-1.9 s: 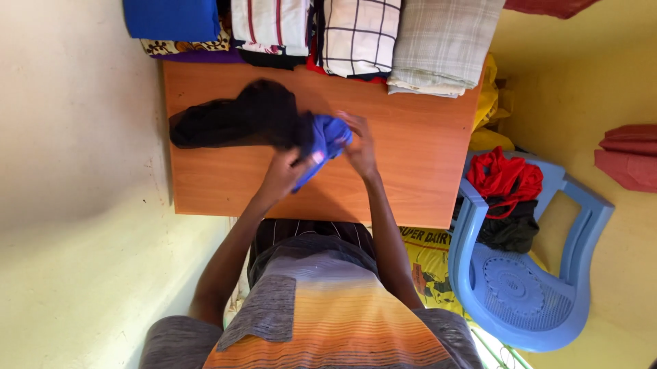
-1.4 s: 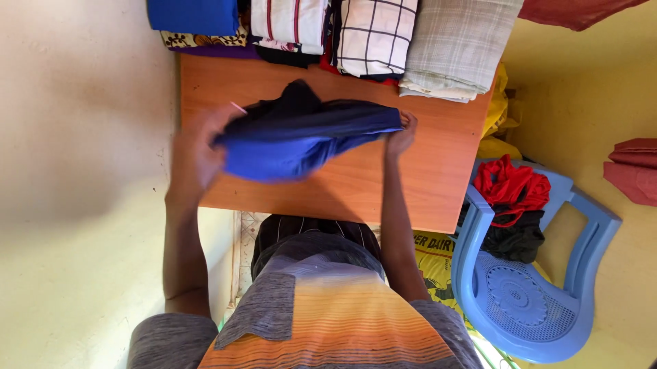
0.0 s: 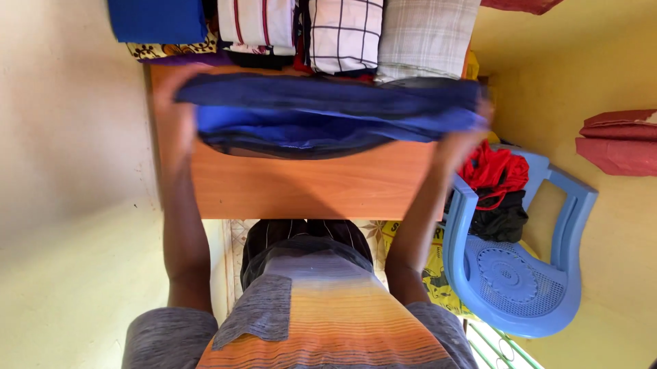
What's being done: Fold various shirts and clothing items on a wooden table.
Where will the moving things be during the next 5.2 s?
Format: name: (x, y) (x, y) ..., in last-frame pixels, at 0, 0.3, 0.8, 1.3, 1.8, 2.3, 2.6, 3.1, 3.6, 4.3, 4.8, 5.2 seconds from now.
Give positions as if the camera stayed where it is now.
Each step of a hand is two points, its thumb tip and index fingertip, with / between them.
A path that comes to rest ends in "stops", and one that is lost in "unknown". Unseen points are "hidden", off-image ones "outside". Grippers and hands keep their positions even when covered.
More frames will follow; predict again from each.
navy blue sleeveless top with black sheer overlay: (323, 113) (318, 135) (307, 169) (326, 153) (308, 159) (316, 158) (317, 164) (325, 163) (316, 162) (308, 144) (288, 143) (291, 122)
left hand: (195, 107)/(205, 69) (287, 154)/(300, 130) (264, 170)/(273, 161) (215, 139)/(211, 125) (222, 159)/(228, 154) (218, 161)/(242, 158) (246, 174)/(250, 179) (261, 189)/(257, 195) (269, 162)/(263, 167) (240, 124)/(237, 114) (193, 119)/(195, 106) (170, 84)/(165, 70)
right hand: (475, 112)/(487, 99) (303, 175)/(310, 132) (351, 222)/(310, 228) (462, 214)/(451, 224) (387, 166)/(386, 160) (268, 138)/(259, 132) (307, 140)/(308, 142) (272, 150)/(283, 150) (334, 151)/(337, 162) (340, 156)/(337, 148) (359, 76)/(357, 74) (393, 110)/(389, 103)

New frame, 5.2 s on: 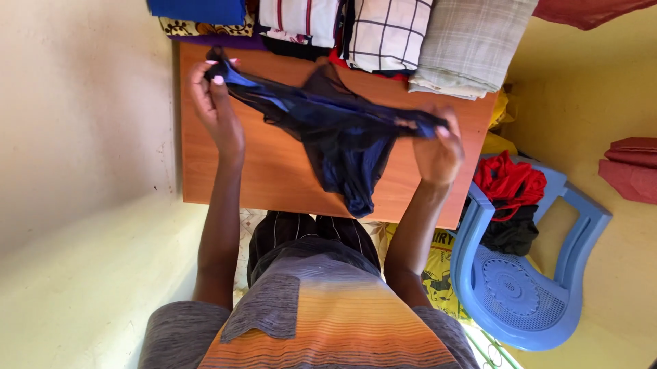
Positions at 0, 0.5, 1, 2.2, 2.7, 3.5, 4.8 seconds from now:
navy blue sleeveless top with black sheer overlay: (334, 128) (337, 137) (324, 174) (301, 162) (309, 128) (324, 117) (346, 118)
left hand: (215, 77)/(211, 62) (206, 121)/(198, 104) (309, 174)/(296, 128) (101, 171)/(126, 178) (192, 69)/(177, 62) (219, 123)/(221, 121) (211, 130)/(204, 109)
right hand: (440, 128)/(436, 121) (454, 135)/(479, 135) (346, 157)/(323, 136) (454, 188)/(450, 182) (430, 128)/(437, 120) (445, 138)/(449, 141) (517, 135)/(516, 141)

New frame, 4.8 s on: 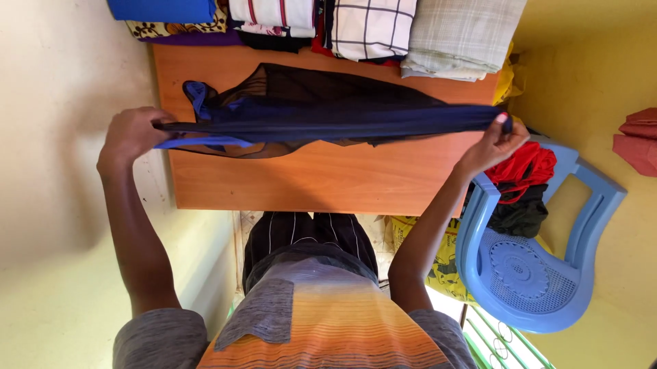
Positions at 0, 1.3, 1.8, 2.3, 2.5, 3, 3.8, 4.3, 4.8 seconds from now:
navy blue sleeveless top with black sheer overlay: (323, 115) (303, 148) (303, 150) (294, 137) (287, 140) (295, 141) (319, 132) (348, 141) (326, 141)
left hand: (183, 139)/(173, 117) (199, 174)/(195, 158) (267, 91)/(260, 86) (230, 66)/(226, 64) (231, 74)/(228, 71) (315, 115)/(312, 93) (398, 118)/(414, 101) (411, 118)/(416, 92) (302, 165)/(290, 144)
right hand: (508, 119)/(507, 125) (390, 173)/(398, 174) (401, 113)/(409, 113) (377, 133)/(393, 124) (363, 144)/(370, 142) (402, 114)/(397, 107) (394, 161)/(418, 152) (417, 213)/(423, 213) (327, 167)/(334, 157)

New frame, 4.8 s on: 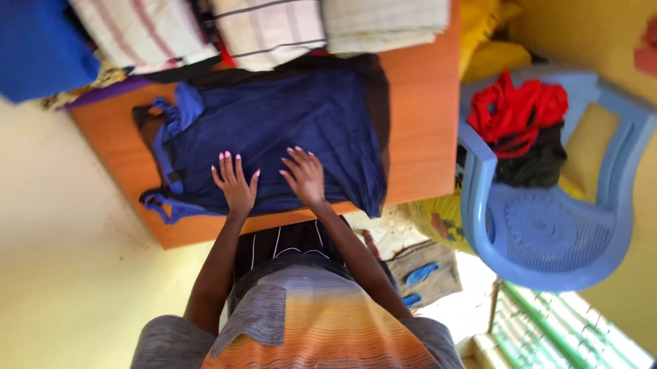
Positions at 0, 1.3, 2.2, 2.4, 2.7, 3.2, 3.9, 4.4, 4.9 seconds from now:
navy blue sleeveless top with black sheer overlay: (275, 141) (244, 154) (258, 179) (261, 180) (252, 182) (257, 151) (265, 132) (273, 135) (264, 119)
left hand: (261, 170)/(240, 154) (180, 106)/(174, 90) (213, 198)/(207, 177) (225, 170)/(215, 158) (214, 154)/(176, 146) (194, 123)/(149, 120) (234, 203)/(230, 183) (226, 192)/(226, 181) (190, 133)/(193, 127)
right hand: (281, 170)/(284, 158) (322, 95)/(320, 76) (345, 177)/(353, 155) (338, 141)/(350, 140) (364, 122)/(369, 129) (311, 112)/(329, 90) (337, 177)/(331, 162) (382, 165)/(378, 154) (392, 99)/(398, 80)

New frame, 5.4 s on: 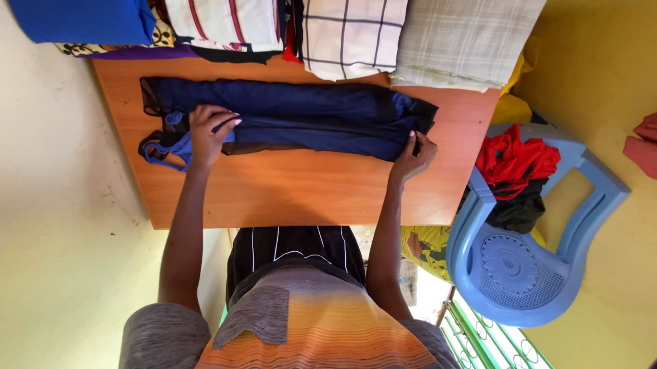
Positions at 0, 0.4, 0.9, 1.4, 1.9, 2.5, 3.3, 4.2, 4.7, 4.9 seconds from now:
navy blue sleeveless top with black sheer overlay: (293, 119) (288, 125) (281, 126) (282, 130) (271, 126) (284, 120) (346, 134) (353, 158) (363, 159) (378, 153)
left hand: (240, 125)/(236, 117) (298, 134)/(284, 114) (185, 143)/(158, 122) (166, 164)/(162, 156) (165, 152)/(158, 152) (140, 153)/(147, 145) (263, 144)/(248, 132) (272, 173)/(255, 160) (300, 190)/(275, 168) (344, 195)/(317, 166)
right hand: (411, 132)/(417, 133) (308, 126)/(318, 111) (326, 126)/(338, 111) (211, 165)/(202, 157) (173, 152)/(174, 127) (184, 129)/(170, 106) (318, 157)/(342, 154) (306, 188)/(316, 177) (319, 205)/(324, 189) (336, 200)/(339, 187)

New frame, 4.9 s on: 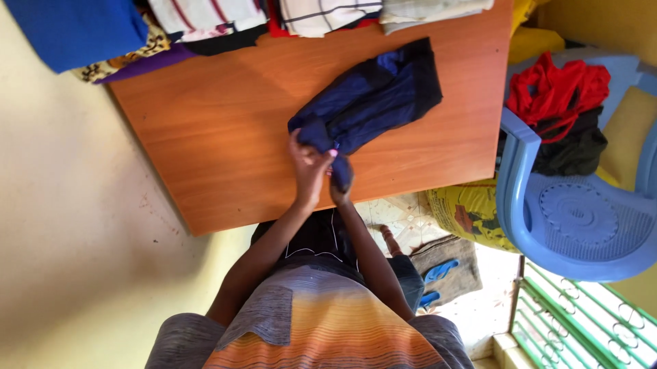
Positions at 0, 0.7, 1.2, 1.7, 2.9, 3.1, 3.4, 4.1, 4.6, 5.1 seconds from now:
navy blue sleeveless top with black sheer overlay: (364, 106) (363, 107) (365, 113) (337, 141) (334, 120) (331, 119) (332, 121) (288, 142) (217, 95) outside
left hand: (332, 154)/(299, 130) (315, 142)/(302, 127) (320, 161)/(304, 137) (310, 190)/(297, 162) (334, 145)/(330, 124) (341, 142)/(336, 118) (299, 129)/(295, 115) (271, 157)/(270, 143) (198, 119)/(207, 106) outside
right hand: (334, 168)/(336, 154) (376, 136)/(385, 129) (337, 188)/(349, 167) (351, 200)/(347, 188) (351, 132)/(378, 124) (346, 121)/(370, 109) (358, 134)/(385, 127) (302, 153)/(312, 135) (237, 111)/(244, 91) outside

